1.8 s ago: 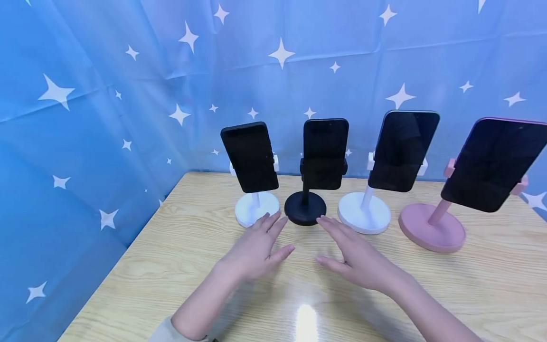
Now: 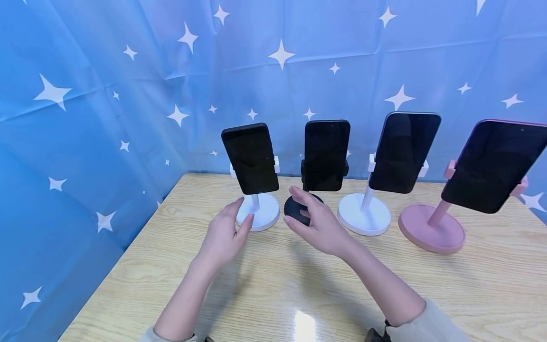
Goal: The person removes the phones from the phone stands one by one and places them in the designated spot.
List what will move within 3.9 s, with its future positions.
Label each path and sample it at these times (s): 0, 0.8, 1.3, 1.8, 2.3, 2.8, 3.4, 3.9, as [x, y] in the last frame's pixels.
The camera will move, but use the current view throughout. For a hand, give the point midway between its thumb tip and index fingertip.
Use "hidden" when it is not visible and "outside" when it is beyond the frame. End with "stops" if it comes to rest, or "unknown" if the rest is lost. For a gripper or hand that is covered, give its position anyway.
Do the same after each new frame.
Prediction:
phone in a black case: [251, 159] [251, 159] [251, 159] [251, 160] [251, 160] [252, 165] [253, 173] [253, 180]
white phone stand: [256, 199] [256, 199] [256, 199] [254, 201] [255, 201] [255, 202] [258, 206] [257, 211]
left hand: [255, 207] [238, 178] [240, 170] [244, 167] [246, 168] [245, 173] [246, 179] [246, 185]
right hand: [295, 202] [285, 182] [283, 172] [281, 164] [280, 161] [280, 167] [280, 179] [281, 185]

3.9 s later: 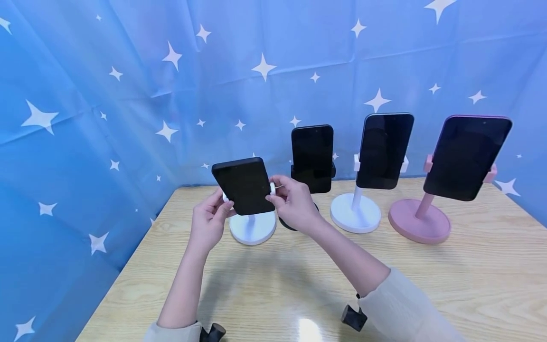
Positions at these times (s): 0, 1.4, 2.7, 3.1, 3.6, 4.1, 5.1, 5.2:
phone in a black case: [245, 187] [298, 198] [362, 213] [375, 222] [373, 223] [373, 221] [374, 215] [374, 213]
white phone stand: [251, 218] [294, 241] [339, 251] [343, 253] [342, 253] [344, 255] [339, 254] [339, 254]
left hand: [239, 192] [284, 208] [343, 222] [352, 232] [349, 232] [368, 216] [357, 222] [359, 223]
right hand: [273, 191] [329, 206] [391, 226] [400, 232] [400, 234] [397, 208] [361, 198] [362, 197]

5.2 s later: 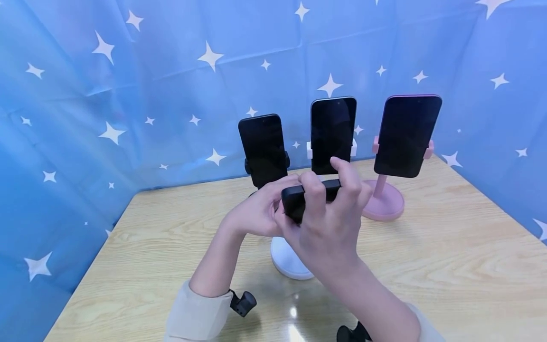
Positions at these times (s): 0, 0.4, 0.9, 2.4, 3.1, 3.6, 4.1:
phone in a black case: [315, 202] [311, 194] [309, 192] [305, 230] [308, 233] [333, 235] [351, 236]
right hand: [303, 187] [294, 181] [293, 182] [300, 197] [306, 198] unknown

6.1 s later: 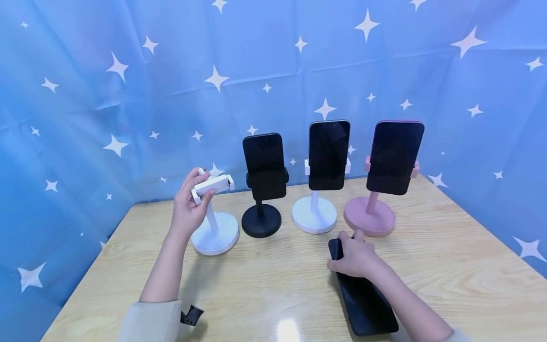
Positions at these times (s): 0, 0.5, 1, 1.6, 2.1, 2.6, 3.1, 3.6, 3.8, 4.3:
left hand: [217, 184] [216, 177] [213, 178] [211, 177] [210, 177] [210, 176] [208, 177] [215, 195] [228, 203] [254, 205]
right hand: [343, 250] [342, 252] [337, 255] [335, 260] [334, 261] [333, 259] [332, 260] [330, 254] [324, 249] [304, 217]

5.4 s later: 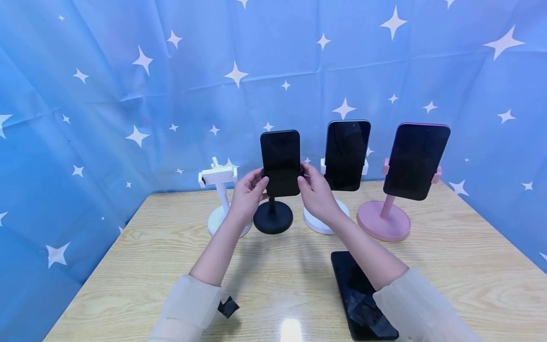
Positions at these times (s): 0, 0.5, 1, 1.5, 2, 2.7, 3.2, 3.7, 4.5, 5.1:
black phone with dark blue edges: [281, 163] [281, 163] [283, 168] [289, 174] [303, 190] [313, 211] [316, 218] stops
black phone stand: [273, 203] [272, 203] [273, 205] [281, 217] [288, 238] [293, 258] stops
left hand: [274, 173] [275, 171] [275, 176] [280, 185] [291, 202] [300, 223] [303, 229] unknown
right hand: [307, 169] [306, 167] [306, 173] [317, 181] [330, 200] [340, 221] [345, 227] [346, 225] [291, 195] [294, 200]

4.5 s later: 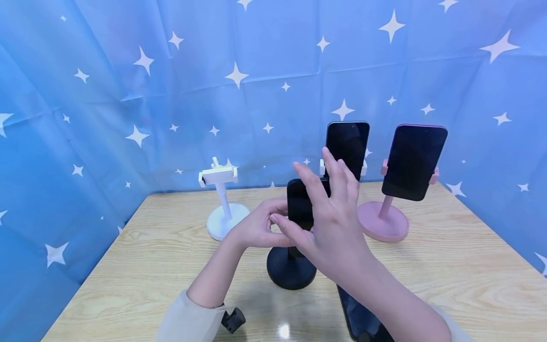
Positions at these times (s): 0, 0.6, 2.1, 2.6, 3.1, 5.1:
left hand: [311, 227] [309, 230] [300, 239] [303, 239] [304, 240] [320, 222]
right hand: [291, 195] [294, 199] [304, 192] stops

